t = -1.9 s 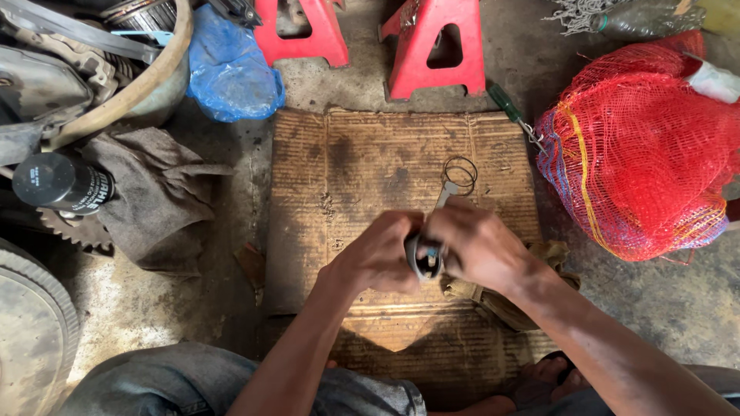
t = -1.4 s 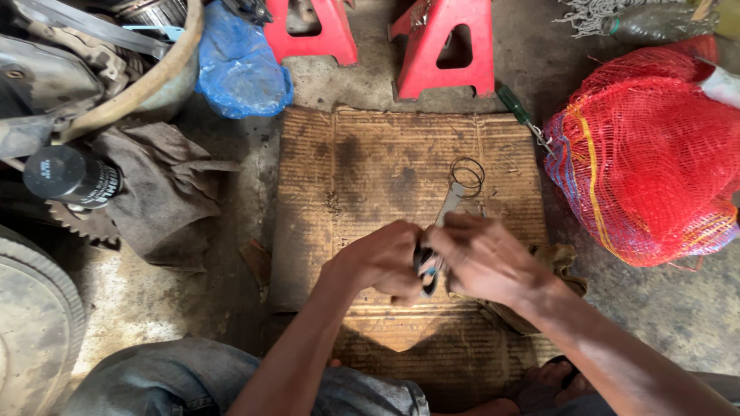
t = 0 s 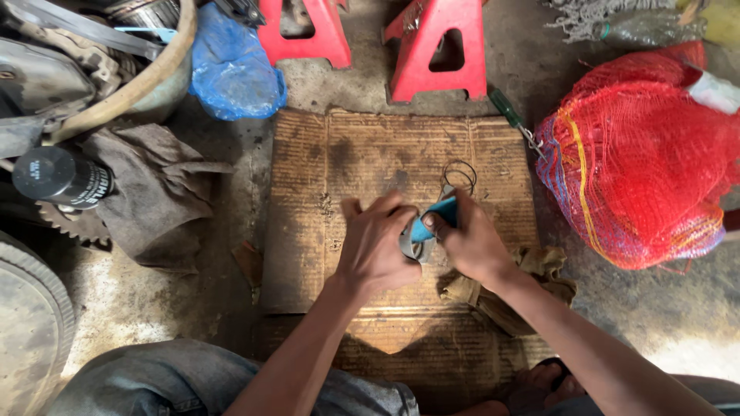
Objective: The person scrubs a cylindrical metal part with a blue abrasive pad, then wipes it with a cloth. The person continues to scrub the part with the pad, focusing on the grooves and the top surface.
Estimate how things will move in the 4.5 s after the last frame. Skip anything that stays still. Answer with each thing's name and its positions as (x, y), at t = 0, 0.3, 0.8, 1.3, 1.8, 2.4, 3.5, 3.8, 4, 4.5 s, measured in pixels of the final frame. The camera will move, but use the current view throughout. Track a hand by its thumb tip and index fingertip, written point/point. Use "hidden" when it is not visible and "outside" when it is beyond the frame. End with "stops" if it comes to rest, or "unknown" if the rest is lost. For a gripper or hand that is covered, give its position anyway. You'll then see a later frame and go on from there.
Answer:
grey metal piston: (412, 239) (402, 226) (406, 238) (409, 242) (398, 227) (406, 246) (400, 233) (403, 241) (404, 240) (404, 247)
blue abrasive pad: (436, 218) (458, 205) (437, 225) (438, 228) (468, 208) (433, 229) (436, 240) (432, 241) (437, 232) (432, 237)
left hand: (408, 265)/(410, 219) (408, 255)/(404, 214) (404, 264)/(408, 241) (408, 268)/(405, 245) (392, 262)/(396, 210) (404, 272)/(406, 238) (406, 258)/(406, 220) (408, 262)/(412, 227) (408, 268)/(412, 230) (406, 273)/(412, 232)
right hand: (434, 218)/(439, 217) (453, 200)/(458, 209) (426, 229)/(434, 232) (424, 240)/(434, 231) (452, 211)/(466, 215) (409, 244)/(423, 223) (416, 250)/(423, 244) (412, 254)/(421, 245) (425, 252)/(445, 254) (415, 261)/(420, 243)

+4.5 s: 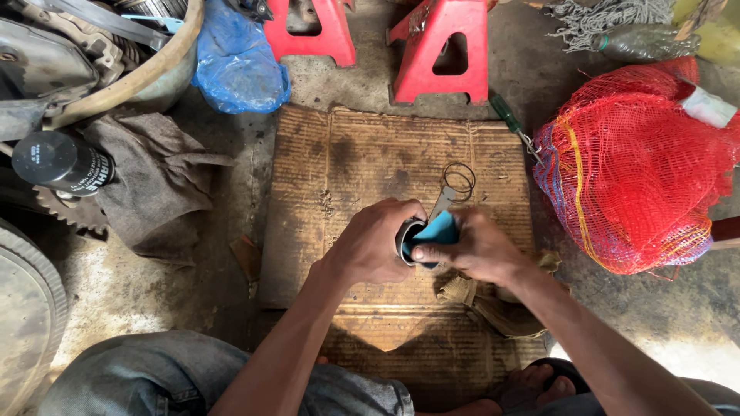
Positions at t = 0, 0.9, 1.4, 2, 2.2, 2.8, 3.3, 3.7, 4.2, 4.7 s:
grey metal piston: (408, 243) (401, 234) (403, 233) (402, 224) (406, 229) (405, 238) (409, 234) (408, 236) (404, 235) (400, 223)
blue abrasive pad: (436, 233) (435, 228) (432, 237) (473, 202) (456, 216) (439, 222) (429, 237) (441, 225) (430, 237) (471, 201)
left hand: (409, 269)/(417, 228) (401, 271)/(412, 231) (395, 265)/(406, 227) (412, 260)/(413, 197) (419, 263)/(411, 211) (389, 259)/(411, 223) (395, 262)/(416, 219) (393, 261)/(414, 217) (398, 263)/(417, 219) (415, 255)/(413, 212)
right hand: (418, 257)/(424, 240) (424, 241)/(430, 222) (413, 258)/(421, 252) (451, 216)/(459, 204) (433, 233)/(441, 225) (421, 237)/(427, 226) (405, 250)/(420, 252) (423, 237)/(435, 230) (407, 249)/(420, 246) (450, 218)/(461, 210)

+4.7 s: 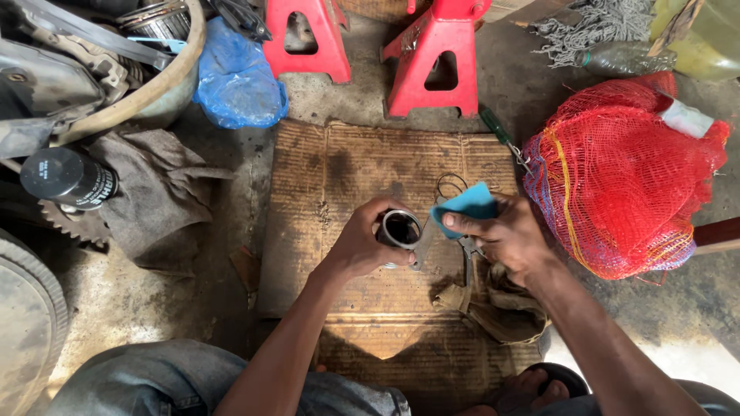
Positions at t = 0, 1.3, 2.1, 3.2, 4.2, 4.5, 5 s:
grey metal piston: (398, 231) (406, 239) (408, 240) (411, 259) (406, 242) (407, 244) (391, 223)
blue abrasive pad: (466, 209) (433, 238) (430, 239) (431, 239) (431, 218) (433, 222) (479, 195)
left hand: (412, 262)/(411, 220) (410, 253)/(406, 213) (404, 257)/(407, 216) (402, 289)/(412, 263) (401, 268)/(403, 249) (402, 265)/(403, 247) (421, 225)/(393, 195)
right hand: (446, 225)/(457, 218) (444, 221)/(420, 231) (427, 255)/(425, 243) (440, 236)/(436, 229) (426, 232)/(426, 229) (432, 219)/(424, 227) (466, 197)/(458, 214)

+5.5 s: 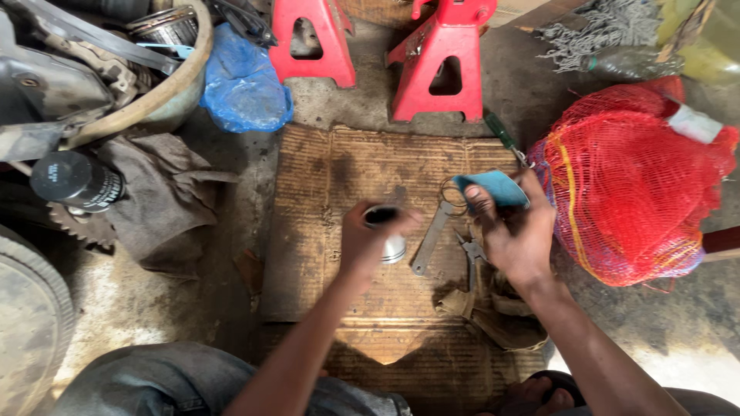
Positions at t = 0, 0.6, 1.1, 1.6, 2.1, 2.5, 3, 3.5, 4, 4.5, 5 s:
grey metal piston: (385, 232) (374, 234) (380, 241) (386, 249) (394, 258) (387, 280) hidden hidden hidden hidden (426, 269)
blue abrasive pad: (493, 190) (416, 290) stops
olive-brown cloth: (497, 310) (502, 298) (378, 287) (395, 262) (455, 260) (401, 291) (391, 281) (379, 311) (356, 351) (465, 240) (447, 234)
left hand: (418, 217)/(399, 210) (367, 189)/(387, 211) (384, 242)/(407, 230) (381, 222)/(402, 221) (386, 206)/(409, 232) (361, 189)/(416, 216) (379, 218)/(411, 232) (351, 202)/(425, 215) (371, 199)/(449, 221) (366, 197)/(429, 215) (428, 228)/(451, 232)
right hand: (476, 191)/(489, 189) (506, 301)/(493, 248) (403, 271)/(407, 242) (410, 257)/(400, 255) (472, 223)/(449, 218) (401, 269)/(390, 249) (401, 269)/(401, 231) (366, 298)/(380, 253) (367, 317)/(372, 272) (455, 223)/(470, 198) (451, 218)/(442, 232)

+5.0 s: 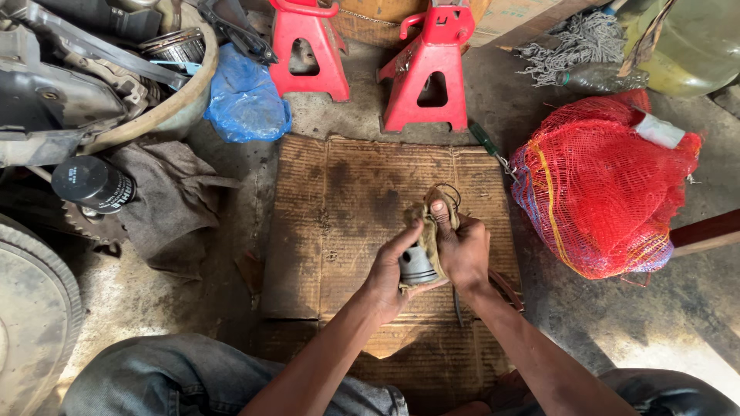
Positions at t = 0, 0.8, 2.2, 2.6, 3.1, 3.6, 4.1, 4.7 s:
grey metal piston: (416, 263) (372, 236) (370, 223) (383, 219) (387, 239) (396, 237) (397, 241) (402, 250)
blue abrasive pad: (402, 278) (402, 278) (396, 273) (453, 216) (444, 206) (403, 217) (392, 231) (399, 235)
olive-brown cloth: (434, 223) (440, 218) (512, 295) stops
left hand: (416, 224)/(438, 230) (348, 195)/(382, 219) (335, 199)/(379, 216) (356, 209)/(393, 218) (414, 248)/(394, 226) (420, 264)/(404, 229) (406, 273)/(401, 246) (419, 261)/(402, 256)
right hand: (437, 219)/(429, 232) (450, 199)/(439, 209) (394, 293)/(379, 258) (445, 215)/(434, 209) (450, 200)/(444, 196) (411, 239)/(400, 219) (410, 249)/(395, 222) (411, 242)/(403, 231)

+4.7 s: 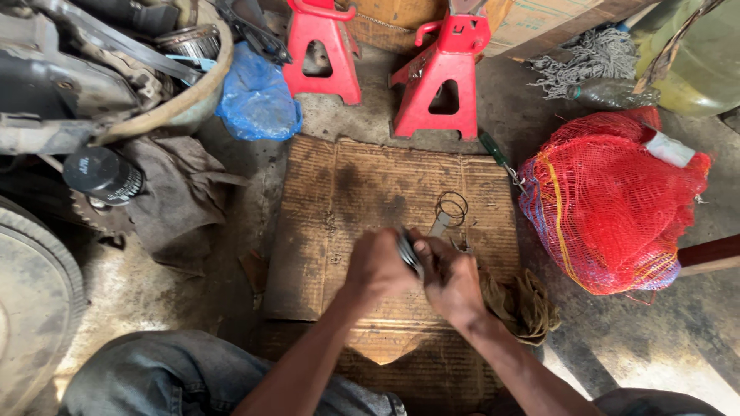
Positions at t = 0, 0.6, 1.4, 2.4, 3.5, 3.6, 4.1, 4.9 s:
grey metal piston: (408, 254) (394, 247) (389, 245) (410, 264) (400, 258) (409, 260) (402, 249) (415, 249)
blue abrasive pad: (410, 239) (402, 242) (391, 247) (403, 242) hidden hidden hidden (411, 229)
left hand: (425, 265)/(408, 259) (409, 259)/(395, 262) (398, 281)/(391, 267) (415, 297)/(417, 274) (410, 283)/(410, 272) (417, 292)/(418, 276) (431, 270)/(421, 249) (429, 279)/(425, 239)
right hand: (419, 246)/(411, 234) (419, 250)/(405, 241) (422, 263)/(400, 251) (438, 262)/(413, 248) (424, 249)/(411, 244) (421, 242)/(407, 238) (417, 238)/(400, 232) (448, 246)/(412, 236)

